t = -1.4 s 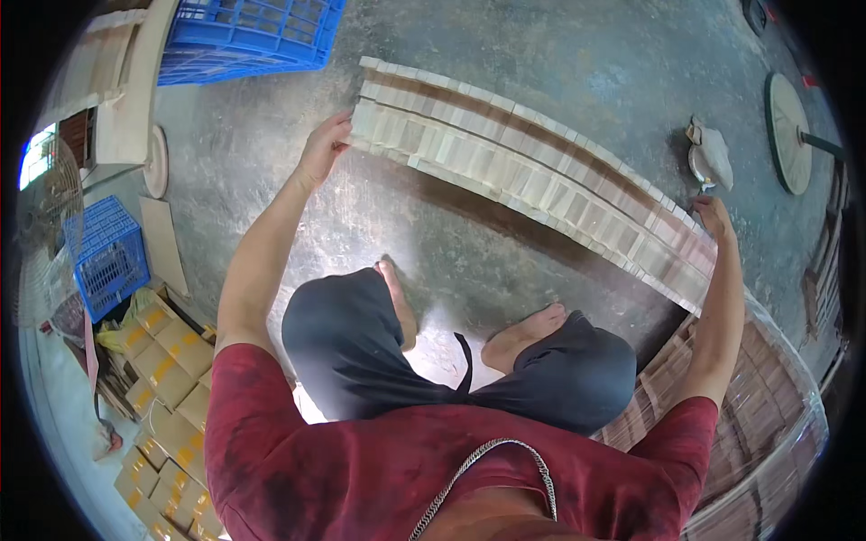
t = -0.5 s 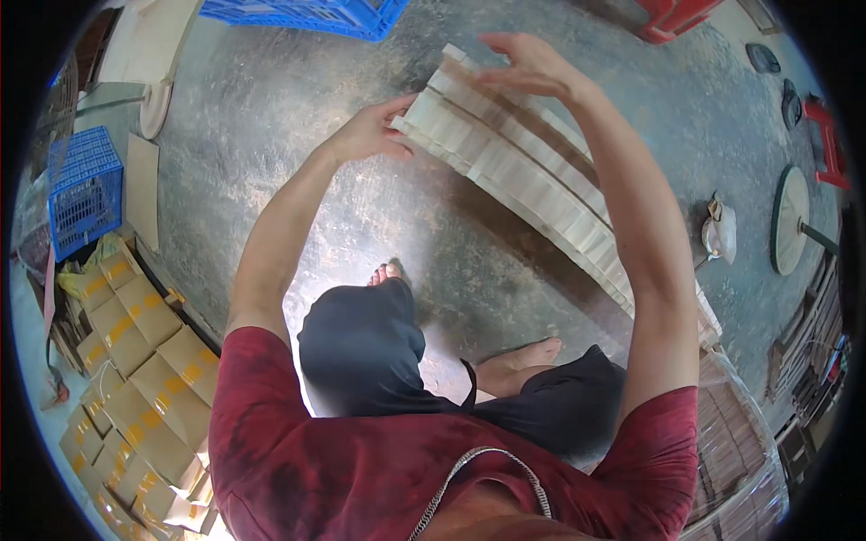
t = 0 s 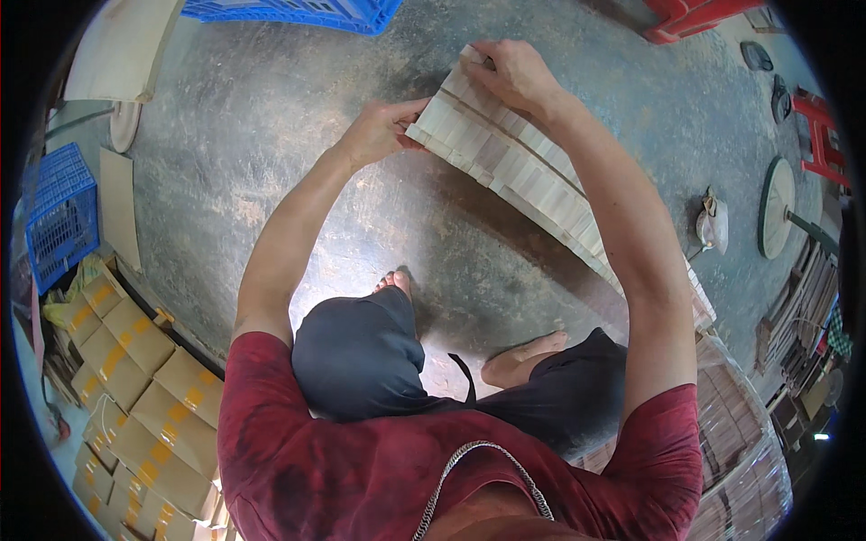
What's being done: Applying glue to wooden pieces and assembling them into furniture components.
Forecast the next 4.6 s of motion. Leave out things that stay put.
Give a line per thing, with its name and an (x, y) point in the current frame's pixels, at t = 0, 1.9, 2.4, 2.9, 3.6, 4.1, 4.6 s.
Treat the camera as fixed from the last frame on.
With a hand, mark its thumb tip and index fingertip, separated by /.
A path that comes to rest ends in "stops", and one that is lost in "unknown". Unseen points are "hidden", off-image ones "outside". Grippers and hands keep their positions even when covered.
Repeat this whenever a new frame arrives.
small glue brush: (697, 253) (697, 251) (726, 257) (713, 248) (706, 245) (703, 243) (732, 274)
left hand: (421, 133)/(442, 99) (393, 128)/(385, 106) stops
right hand: (471, 67)/(479, 58) (684, 260)/(683, 254) (722, 262)/(719, 251) (709, 244)/(709, 238) (711, 245)/(706, 245) (707, 244)/(703, 243) (732, 284)/(729, 282)

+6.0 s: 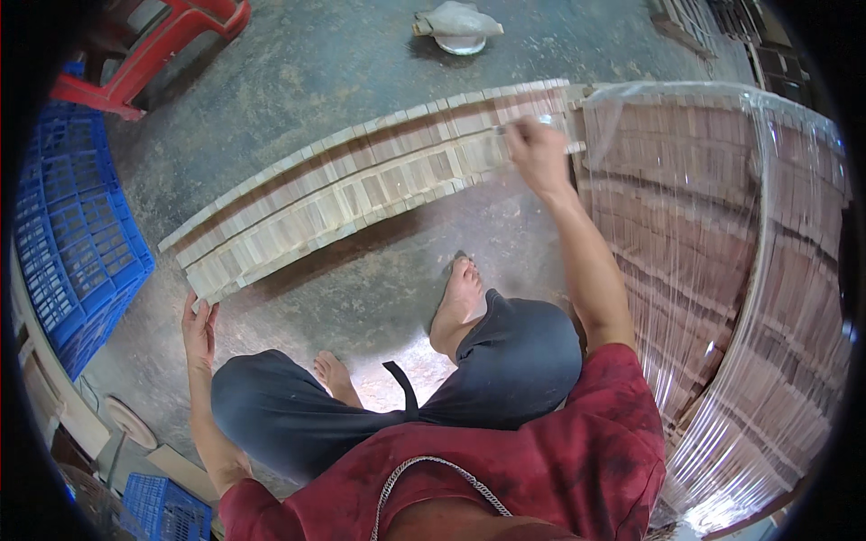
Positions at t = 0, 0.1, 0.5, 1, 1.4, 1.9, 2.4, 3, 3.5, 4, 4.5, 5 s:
small glue brush: (511, 128) (534, 103) (484, 45) (487, 46) (486, 52) (560, 91) (537, 125) (497, 59) (484, 44) (480, 51) (524, 48) (521, 131)
right hand: (511, 128)/(514, 127) (547, 102)/(542, 102) (484, 43)/(485, 41) (497, 40)/(494, 42) (500, 48)/(497, 50) (582, 93)/(574, 92) (548, 123)/(547, 127) (512, 57)/(513, 58) (490, 38)/(489, 42) (493, 44)/(490, 47) (548, 52)/(538, 52) (545, 131)/(539, 131)

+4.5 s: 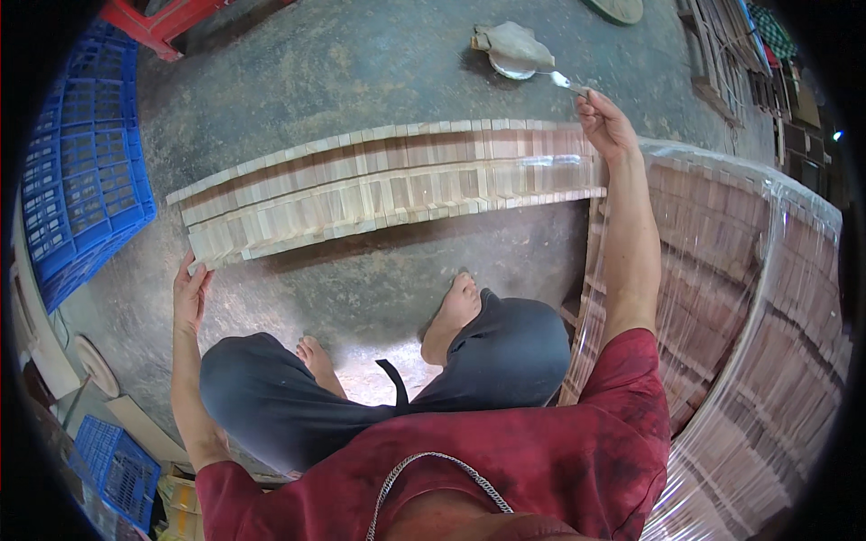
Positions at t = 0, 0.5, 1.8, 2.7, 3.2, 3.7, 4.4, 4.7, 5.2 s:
small glue brush: (571, 85) (550, 164) (528, 71) (540, 71) (572, 149) (489, 162) (537, 70) (534, 71) (530, 75)
right hand: (592, 94)/(583, 91) (573, 169)/(567, 167) (529, 68)/(530, 69) (556, 74)/(552, 77) (595, 155)/(587, 153) (495, 158)/(499, 164) (546, 66)/(545, 69) (539, 64)/(539, 68) (543, 70)/(540, 73)

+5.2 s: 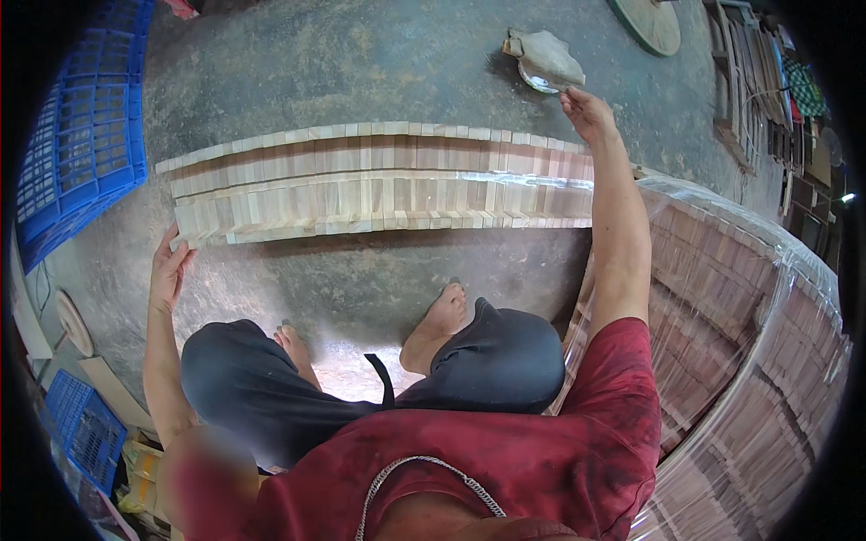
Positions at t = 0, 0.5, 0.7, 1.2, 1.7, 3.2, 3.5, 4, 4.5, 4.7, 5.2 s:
small glue brush: (556, 89) (580, 88) (615, 119) (500, 176) (404, 173) (558, 89) (562, 89) (619, 128) (478, 172) (459, 174) (476, 174)
right hand: (570, 87)/(566, 89) (600, 98)/(594, 99) (634, 133)/(627, 129) (528, 179)/(522, 179) (414, 173)/(416, 168) (573, 88)/(569, 89) (578, 90)/(573, 92) (638, 143)/(631, 141) (505, 173)/(501, 173) (476, 169)/(475, 171) (489, 171)/(488, 172)

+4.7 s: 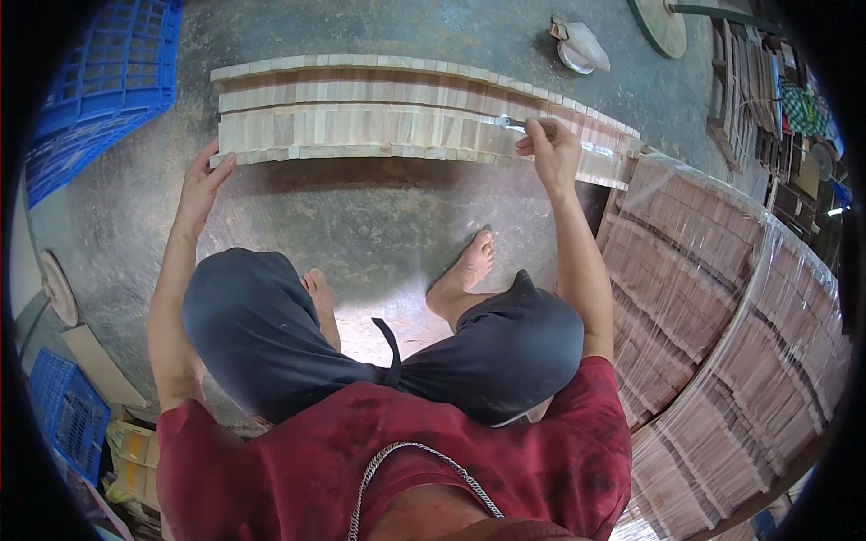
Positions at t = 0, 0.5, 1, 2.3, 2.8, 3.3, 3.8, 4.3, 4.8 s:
small glue brush: (516, 124) (529, 127) (620, 158) (624, 159) (619, 158) (578, 143) (433, 109) (514, 119) (495, 118)
left hand: (231, 155)/(228, 137) (226, 157)/(223, 140) (206, 166)/(207, 149) (209, 167)/(208, 151) (211, 167)/(210, 150) (220, 162)/(217, 145) (234, 157)/(232, 136) (235, 152)/(234, 133) (225, 161)/(224, 141)
right hand: (533, 122)/(528, 124) (542, 126)/(538, 127) (632, 161)/(627, 161) (631, 168)/(628, 162) (625, 167)/(622, 161) (585, 151)/(580, 144) (449, 127)/(446, 121) (532, 125)/(523, 123) (515, 120)/(510, 128)

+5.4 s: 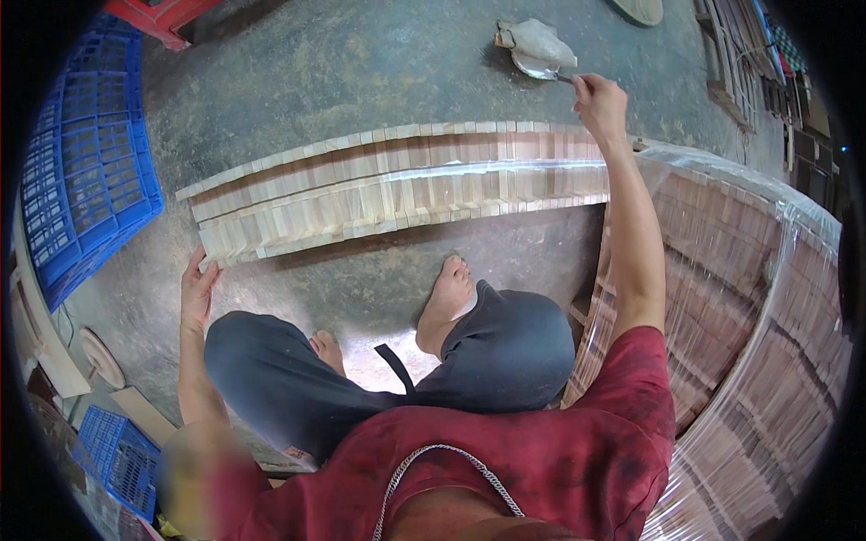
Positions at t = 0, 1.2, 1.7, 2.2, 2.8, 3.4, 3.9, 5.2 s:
small glue brush: (559, 77) (552, 81) (592, 95) (435, 167) (335, 179) (556, 75) (559, 75) (500, 149)
left hand: (213, 262)/(208, 242) (214, 263)/(210, 243) (219, 260)/(214, 239) (223, 250)/(219, 229) (227, 246)/(219, 223) (220, 263)/(214, 241) (218, 264)/(212, 242) (223, 253)/(217, 230)
right hand: (575, 78)/(576, 81) (563, 77)/(560, 81) (611, 106)/(603, 107) (457, 162)/(459, 171) (343, 173)/(350, 175) (575, 71)/(572, 83) (565, 70)/(562, 76) (528, 154)/(520, 158)

